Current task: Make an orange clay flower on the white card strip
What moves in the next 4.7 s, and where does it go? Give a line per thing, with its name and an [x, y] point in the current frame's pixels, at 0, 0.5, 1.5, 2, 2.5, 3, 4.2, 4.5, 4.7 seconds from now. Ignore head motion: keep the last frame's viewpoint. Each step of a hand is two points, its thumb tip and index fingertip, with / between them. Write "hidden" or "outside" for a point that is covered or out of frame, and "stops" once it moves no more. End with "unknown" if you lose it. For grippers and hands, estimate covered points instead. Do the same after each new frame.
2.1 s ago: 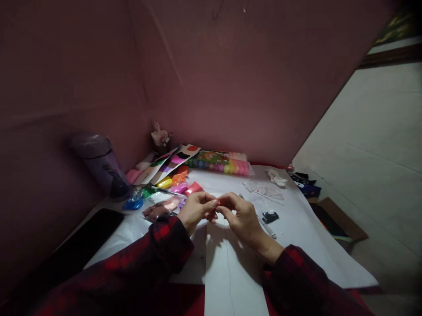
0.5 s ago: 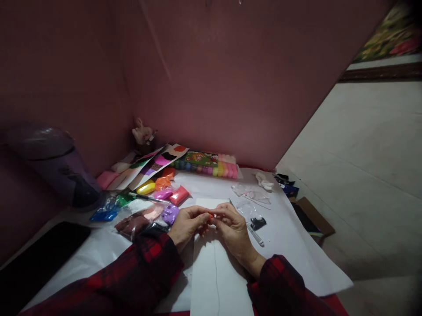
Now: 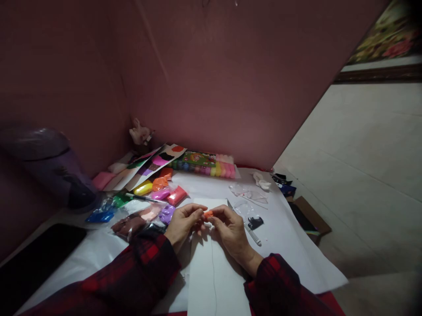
left hand: [208, 209]/[207, 212] [211, 212]/[210, 219] [210, 214]/[207, 216] [209, 211]/[205, 219] [210, 214]/[209, 217] [211, 215]/[207, 218] stops

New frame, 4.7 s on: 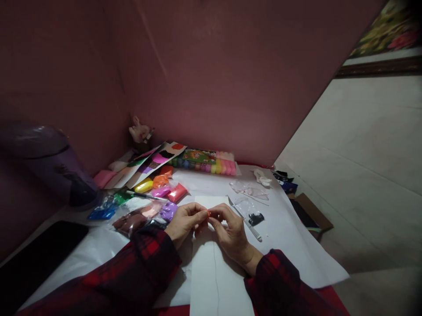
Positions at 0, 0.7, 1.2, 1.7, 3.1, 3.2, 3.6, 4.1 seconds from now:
orange clay piece: [209, 214] [209, 214] [209, 214] [210, 215] [218, 203] [223, 197] [214, 207] [210, 208]
left hand: [211, 210]/[207, 217] [211, 211]/[206, 220] [211, 210]/[206, 218] [211, 211]/[207, 219] [206, 207]/[205, 213] [204, 208]/[204, 209] [201, 212]/[205, 210] [200, 215]/[206, 213]
right hand: [211, 216]/[208, 215] [210, 218]/[207, 215] [209, 218]/[208, 215] [209, 219]/[207, 215] [218, 207]/[215, 203] [222, 202]/[221, 197] [216, 208]/[214, 207] [213, 209]/[211, 210]

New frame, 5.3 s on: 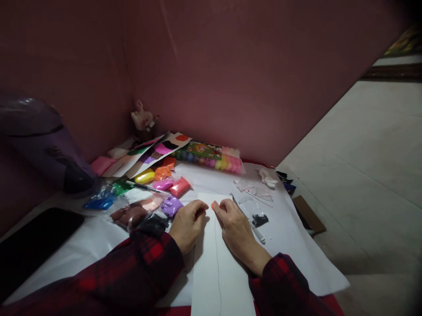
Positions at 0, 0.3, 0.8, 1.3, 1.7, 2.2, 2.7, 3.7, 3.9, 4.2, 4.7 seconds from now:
small metal fork: [255, 229] [255, 229] [255, 229] [255, 229] [252, 218] [246, 213] [244, 200] [234, 183] [232, 185] stops
left hand: [203, 213]/[209, 211] [203, 213]/[209, 211] [202, 219]/[209, 222] [204, 217]/[211, 222] stops
right hand: [223, 213]/[211, 204] [222, 214]/[211, 206] [238, 203]/[231, 189] [252, 220]/[248, 219] [257, 201]/[252, 198] [247, 204]/[253, 212] [233, 188]/[242, 197] [220, 190]/[223, 192] [219, 193]/[223, 195] stops

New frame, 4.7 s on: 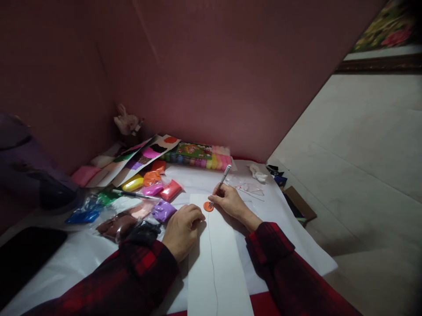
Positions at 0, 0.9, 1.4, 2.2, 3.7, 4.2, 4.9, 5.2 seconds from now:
small metal fork: [220, 184] [216, 178] [215, 177] [226, 174] [207, 178] [206, 177] [218, 170] [215, 180]
right hand: [210, 197]/[214, 197] [209, 192]/[212, 190] [209, 190]/[211, 189] [214, 181]/[216, 183] [201, 192]/[203, 191] [201, 189]/[204, 190] [206, 179]/[209, 181] [207, 190]/[211, 190]

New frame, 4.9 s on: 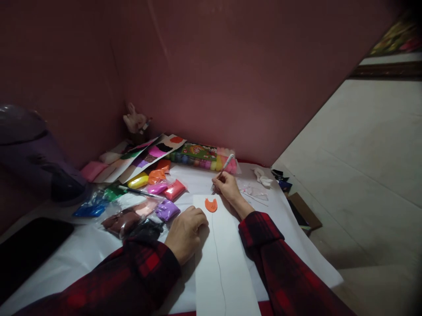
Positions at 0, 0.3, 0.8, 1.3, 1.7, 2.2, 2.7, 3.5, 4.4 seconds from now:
small metal fork: [222, 172] [219, 182] [216, 183] [215, 178] [214, 176] [217, 175] [221, 180] [218, 183] [215, 176]
right hand: [211, 180]/[214, 182] [211, 192]/[215, 191] [209, 197]/[211, 197] [208, 192]/[210, 192] [208, 187]/[210, 188] [210, 183]/[213, 184] [212, 193]/[216, 192] [211, 198]/[214, 197] [209, 188]/[212, 189]

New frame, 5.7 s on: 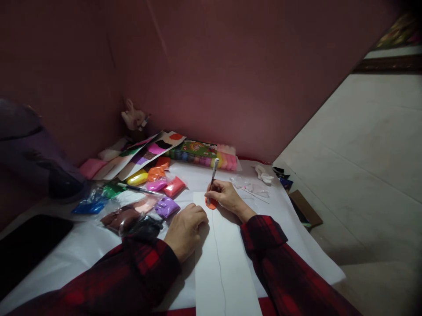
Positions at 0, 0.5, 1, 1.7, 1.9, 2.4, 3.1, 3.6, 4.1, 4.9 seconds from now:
small metal fork: [212, 180] [212, 174] [224, 170] [224, 181] [224, 181] [222, 178] [226, 173] [227, 178] [224, 179] [225, 175]
right hand: [205, 193]/[208, 194] [205, 186]/[207, 188] [213, 177]/[216, 179] [215, 193]/[218, 193] [215, 193]/[217, 194] [215, 189]/[218, 190] [216, 181]/[218, 183] [217, 189]/[221, 190] [216, 191]/[219, 192] [218, 184]/[219, 185]

